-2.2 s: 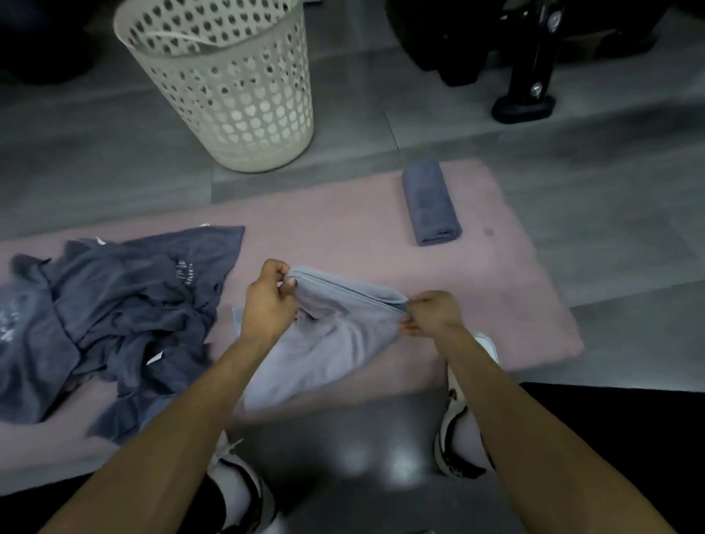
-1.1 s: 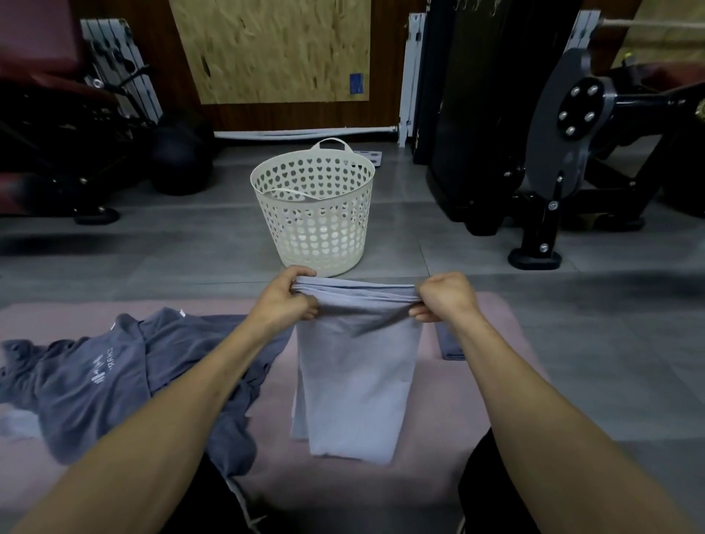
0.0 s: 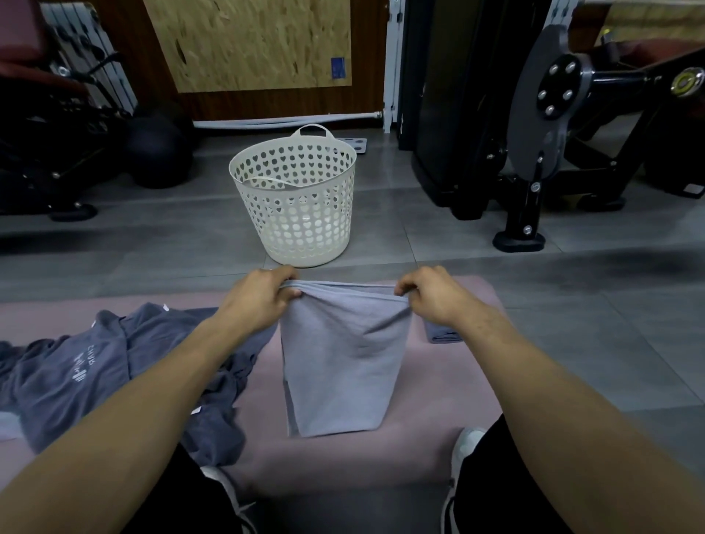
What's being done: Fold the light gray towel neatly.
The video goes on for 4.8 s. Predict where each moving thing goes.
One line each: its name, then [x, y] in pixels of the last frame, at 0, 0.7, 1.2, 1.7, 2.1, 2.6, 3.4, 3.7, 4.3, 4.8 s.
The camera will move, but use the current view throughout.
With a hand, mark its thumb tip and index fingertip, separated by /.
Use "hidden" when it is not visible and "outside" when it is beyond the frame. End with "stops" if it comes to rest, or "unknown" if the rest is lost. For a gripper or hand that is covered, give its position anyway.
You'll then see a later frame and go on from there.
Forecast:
light gray towel: [344, 355] [348, 340] [354, 364] [345, 283] [365, 429] [368, 427] stops
left hand: [297, 286]/[293, 284] [295, 303]/[291, 307] [294, 289]/[294, 288] [288, 301]/[290, 295] [306, 425]/[307, 420] [332, 394]/[326, 396] [336, 393]/[331, 381] [358, 440]/[351, 412] [315, 479]/[332, 454] [325, 477]/[338, 452]
right hand: [419, 292]/[396, 295] [409, 298]/[420, 298] [402, 290]/[402, 296] [399, 298]/[388, 298] [429, 429]/[424, 422] [420, 403]/[417, 405] [413, 396]/[419, 388] [383, 458]/[386, 428] [400, 489]/[395, 452] [410, 488]/[402, 443]

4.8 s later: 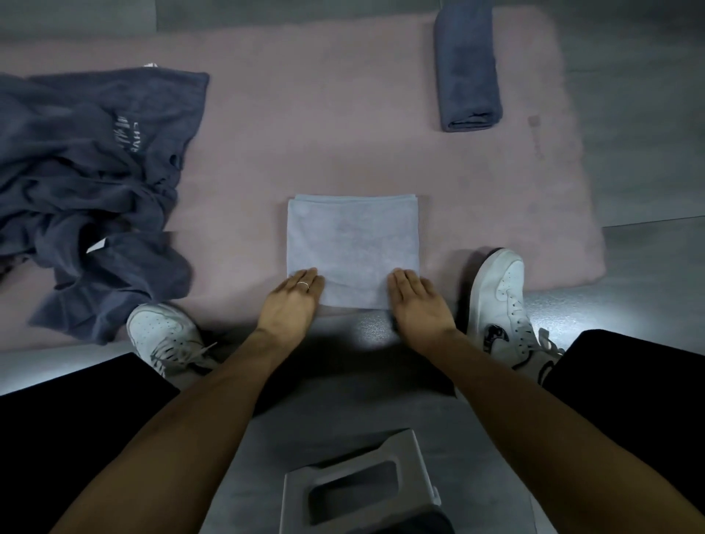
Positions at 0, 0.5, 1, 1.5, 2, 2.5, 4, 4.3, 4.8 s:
light gray towel: [354, 250] [341, 292] [340, 274] [345, 276] [351, 277] [352, 287] [537, 96] [551, 40] [518, 60]
left hand: [301, 311]/[316, 283] [287, 320]/[302, 318] [276, 265]/[271, 251] [333, 284]/[323, 250] [326, 277]/[324, 238] [327, 288]/[332, 257] [461, 101]/[464, 60] [483, 75]/[462, 85] [453, 85]/[450, 49]
right hand: [402, 314]/[395, 269] [400, 305]/[391, 299] [394, 244]/[397, 239] [361, 278]/[367, 251] [373, 271]/[370, 240] [377, 283]/[379, 256] [561, 92]/[571, 83] [569, 55]/[577, 48] [530, 73]/[531, 70]

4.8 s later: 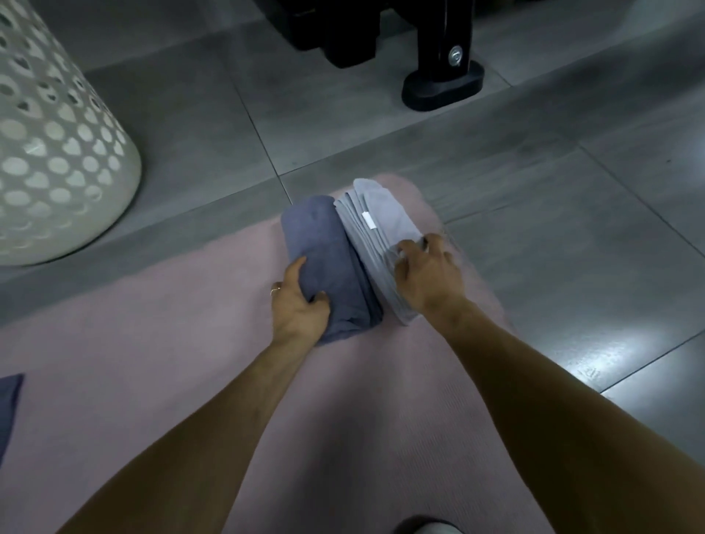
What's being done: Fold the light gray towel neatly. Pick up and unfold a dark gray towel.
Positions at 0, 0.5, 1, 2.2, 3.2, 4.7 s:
left hand: [318, 294]/[302, 257] [329, 308]/[313, 268] [317, 339]/[325, 323] outside unknown
right hand: [399, 258]/[401, 248] [392, 300]/[400, 264] [382, 339]/[379, 344] outside unknown

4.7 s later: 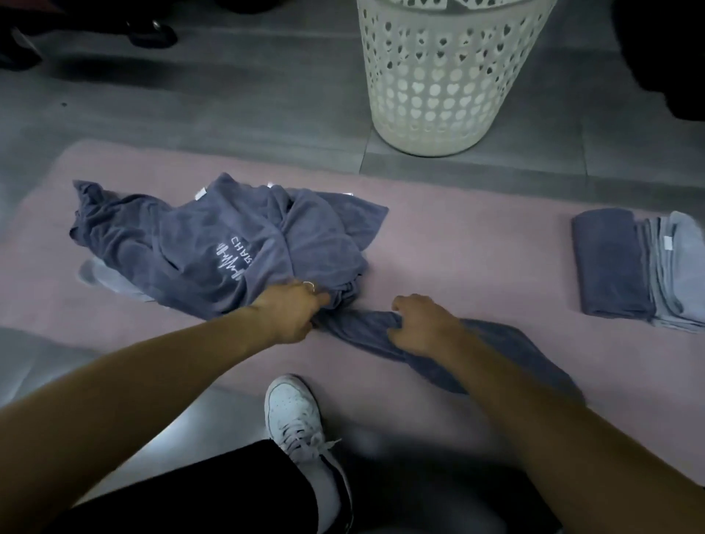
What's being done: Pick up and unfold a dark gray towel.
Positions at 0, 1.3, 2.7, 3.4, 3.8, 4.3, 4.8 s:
dark gray towel: [441, 350] [416, 334] [612, 342] [603, 358] [561, 342] [522, 373] [486, 359]
left hand: [309, 319]/[327, 298] [305, 296]/[307, 285] [506, 166]/[544, 141] [617, 260]/[596, 229] [557, 221]/[551, 218] [466, 325]/[456, 309] [420, 408]/[415, 394]
right hand: [391, 327]/[397, 314] [383, 312]/[381, 307] [640, 328]/[651, 328] [660, 198]/[651, 222] [666, 256]/[662, 254] [621, 334]/[601, 314] [569, 438]/[565, 433]

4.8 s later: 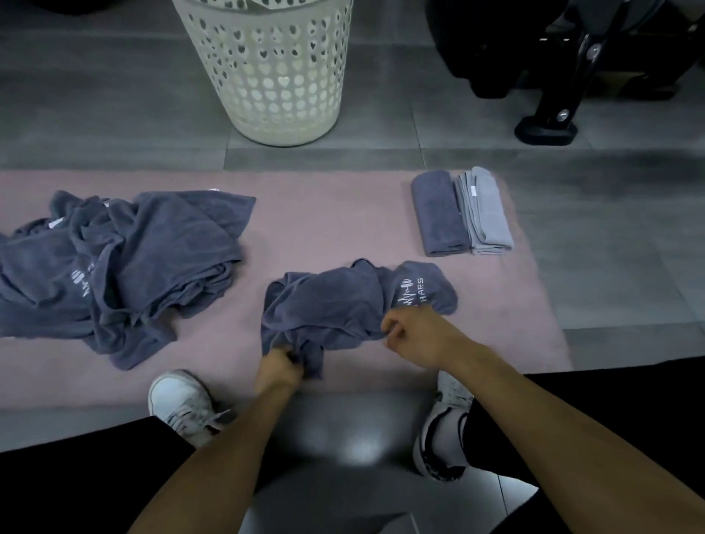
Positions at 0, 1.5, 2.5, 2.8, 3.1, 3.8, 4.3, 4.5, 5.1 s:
dark gray towel: [347, 306] [368, 300] [375, 297] [373, 294] [358, 298] hidden hidden hidden hidden
left hand: [297, 361]/[294, 352] [345, 304]/[344, 308] [335, 325]/[326, 302] [310, 308]/[316, 301] [272, 260]/[275, 270] unknown
right hand: [389, 339]/[383, 336] [371, 326]/[377, 278] [410, 266]/[418, 288] [408, 270]/[415, 286] [425, 252]/[412, 249] unknown

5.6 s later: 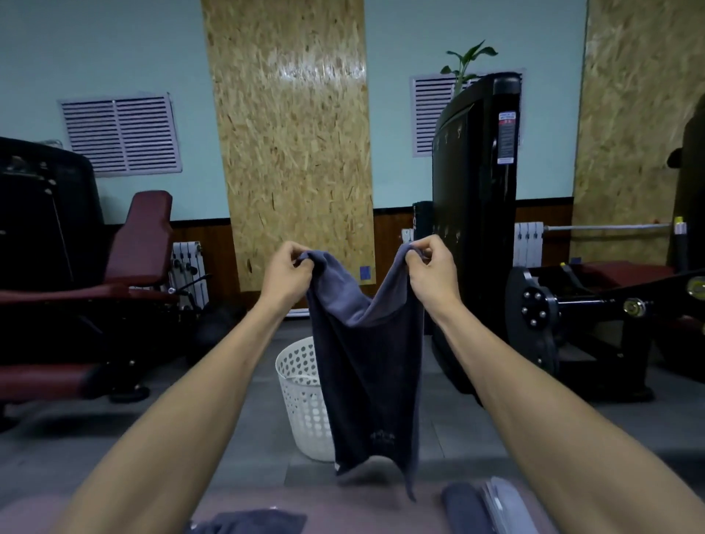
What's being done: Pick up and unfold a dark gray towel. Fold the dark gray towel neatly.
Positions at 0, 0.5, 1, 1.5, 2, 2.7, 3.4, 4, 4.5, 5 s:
dark gray towel: [367, 369] [377, 481] outside outside outside outside outside outside outside outside
left hand: [306, 259]/[310, 257] [315, 303]/[318, 309] [345, 496]/[338, 512] outside outside outside outside outside outside outside
right hand: [411, 252]/[409, 252] [414, 299]/[413, 300] [418, 505]/[414, 514] outside outside outside outside outside outside outside

